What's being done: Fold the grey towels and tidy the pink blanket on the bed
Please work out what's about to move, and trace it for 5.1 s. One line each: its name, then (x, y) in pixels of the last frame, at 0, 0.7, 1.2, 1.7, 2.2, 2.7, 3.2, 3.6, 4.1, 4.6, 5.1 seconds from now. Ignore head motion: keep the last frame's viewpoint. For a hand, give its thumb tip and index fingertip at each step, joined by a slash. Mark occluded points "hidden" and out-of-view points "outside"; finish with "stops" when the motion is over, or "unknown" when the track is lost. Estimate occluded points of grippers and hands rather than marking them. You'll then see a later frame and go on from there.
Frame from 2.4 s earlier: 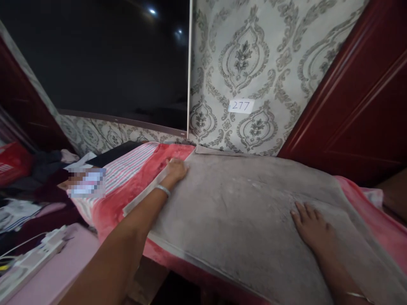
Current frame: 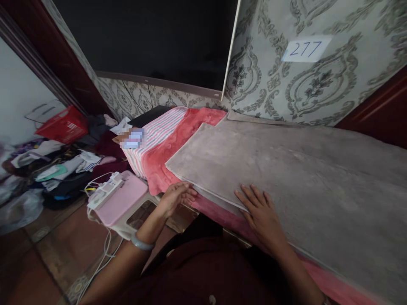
grey towel with striped border: (286, 188) (276, 186) (289, 179) (292, 187) (300, 191) (305, 193) (306, 193) (308, 193) (306, 191) (292, 185) (280, 163)
left hand: (192, 184)/(192, 187) (182, 149)/(183, 147) (266, 197)/(286, 189) (274, 200)/(297, 192) (282, 221)/(297, 216) (238, 176)/(236, 165) (240, 175)/(234, 160) (241, 178)/(236, 161) (240, 183)/(235, 164) (239, 187)/(235, 163) (231, 172)/(233, 150)
right hand: (245, 207)/(234, 191) (248, 176)/(242, 166) (299, 163)/(279, 159) (287, 162)/(288, 150) (299, 176)/(297, 167) (306, 180)/(303, 170) (309, 182)/(309, 172) (312, 179)/(321, 166) (275, 148)/(270, 138) (257, 141)/(259, 142) (266, 109)/(267, 111)

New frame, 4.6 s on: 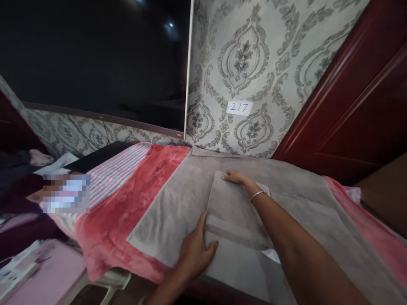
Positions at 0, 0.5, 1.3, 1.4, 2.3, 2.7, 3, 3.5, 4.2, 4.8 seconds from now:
grey towel with striped border: (261, 227) (244, 211) (223, 220) (225, 219) (229, 217) (229, 217) (229, 217) (230, 220) (209, 205) (206, 204)
left hand: (214, 243)/(206, 211) (201, 231)/(201, 201) (190, 177)/(187, 167) (193, 178)/(191, 169) (201, 180)/(199, 171) (202, 179)/(201, 171) (234, 208)/(234, 192) (235, 212)/(234, 196) (206, 171)/(207, 179) (199, 188)/(197, 187)
right hand: (223, 179)/(225, 180) (224, 153)/(225, 154) (222, 177)/(228, 170) (221, 178)/(228, 172) (224, 184)/(228, 172) (242, 232)/(234, 217) (312, 246)/(311, 230) (311, 247)/(293, 235) (192, 202)/(192, 193) (260, 215)/(258, 210)

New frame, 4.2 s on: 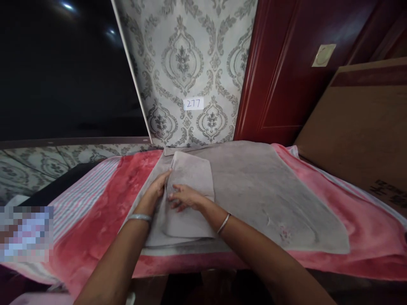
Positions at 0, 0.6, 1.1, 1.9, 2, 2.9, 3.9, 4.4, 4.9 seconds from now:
grey towel with striped border: (188, 197) (186, 198) (187, 200) (183, 199) (183, 199) (171, 241) (119, 211) (131, 169) (208, 196)
left hand: (174, 167)/(179, 174) (173, 184)/(172, 184) (168, 194)/(166, 188) (195, 248)/(196, 215) (189, 240)/(194, 211) (151, 299)/(171, 273) (65, 201)/(71, 186) unknown
right hand: (164, 196)/(164, 189) (227, 189)/(226, 186) (226, 190)/(224, 187) (204, 210)/(203, 194) (203, 208)/(202, 194) (187, 195)/(182, 183) (201, 221)/(194, 201) (203, 221)/(202, 198) (240, 184)/(237, 184)

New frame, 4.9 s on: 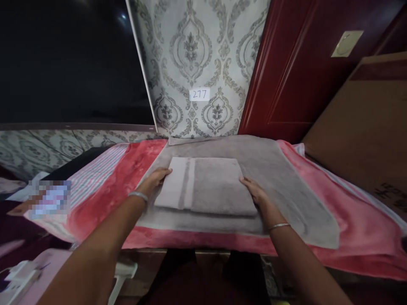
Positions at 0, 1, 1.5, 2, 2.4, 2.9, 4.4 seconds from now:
left hand: (178, 160)/(173, 165) (173, 167)/(172, 160) (197, 166)/(195, 161) (198, 165)/(196, 160) (195, 167)/(193, 161) (190, 178)/(189, 169) (194, 171)/(194, 163)
right hand: (237, 174)/(234, 175) (238, 178)/(241, 166) (206, 169)/(208, 163) (223, 166)/(228, 161) (223, 167)/(229, 162) (214, 174)/(219, 163) (199, 171)/(199, 164)

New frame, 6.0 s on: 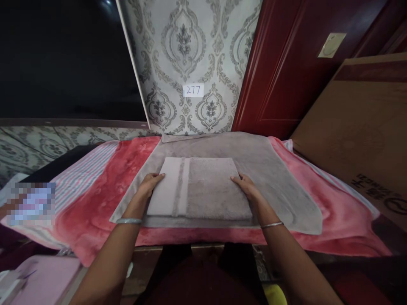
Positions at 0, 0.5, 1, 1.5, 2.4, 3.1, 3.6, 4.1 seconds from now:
grey towel with striped border: (199, 186) (201, 178) (197, 185) (198, 185) (195, 185) (198, 172) (201, 189) (200, 190)
left hand: (167, 174)/(164, 176) (168, 173)/(166, 171) (162, 185)/(158, 178) (192, 197)/(189, 183) (159, 186)/(156, 184) (161, 173)/(160, 169) (163, 179)/(161, 173) (190, 173)/(189, 165)
right hand: (230, 178)/(228, 174) (231, 159)/(226, 152) (227, 169)/(226, 164) (205, 188)/(205, 176) (226, 171)/(225, 171) (230, 152)/(229, 151) (238, 179)/(239, 175) (199, 173)/(199, 164)

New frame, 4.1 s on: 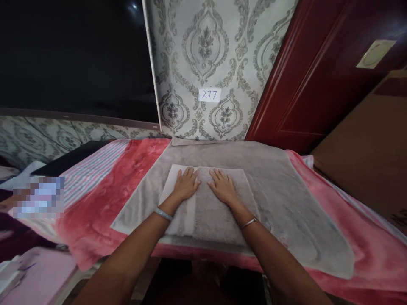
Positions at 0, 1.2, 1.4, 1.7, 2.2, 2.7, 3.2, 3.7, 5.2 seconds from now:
grey towel with striped border: (208, 202) (209, 199) (205, 191) (203, 195) stops
left hand: (199, 181)/(198, 172) (173, 176)/(171, 166) (173, 165)/(172, 156) (186, 176)/(184, 166) unknown
right hand: (208, 182)/(209, 173) (246, 192)/(248, 181) (244, 197)/(250, 186) (225, 198)/(231, 180) (208, 223)/(210, 204) (235, 233)/(230, 218) (211, 176)/(214, 167) (227, 185)/(233, 176) (232, 240)/(226, 219)

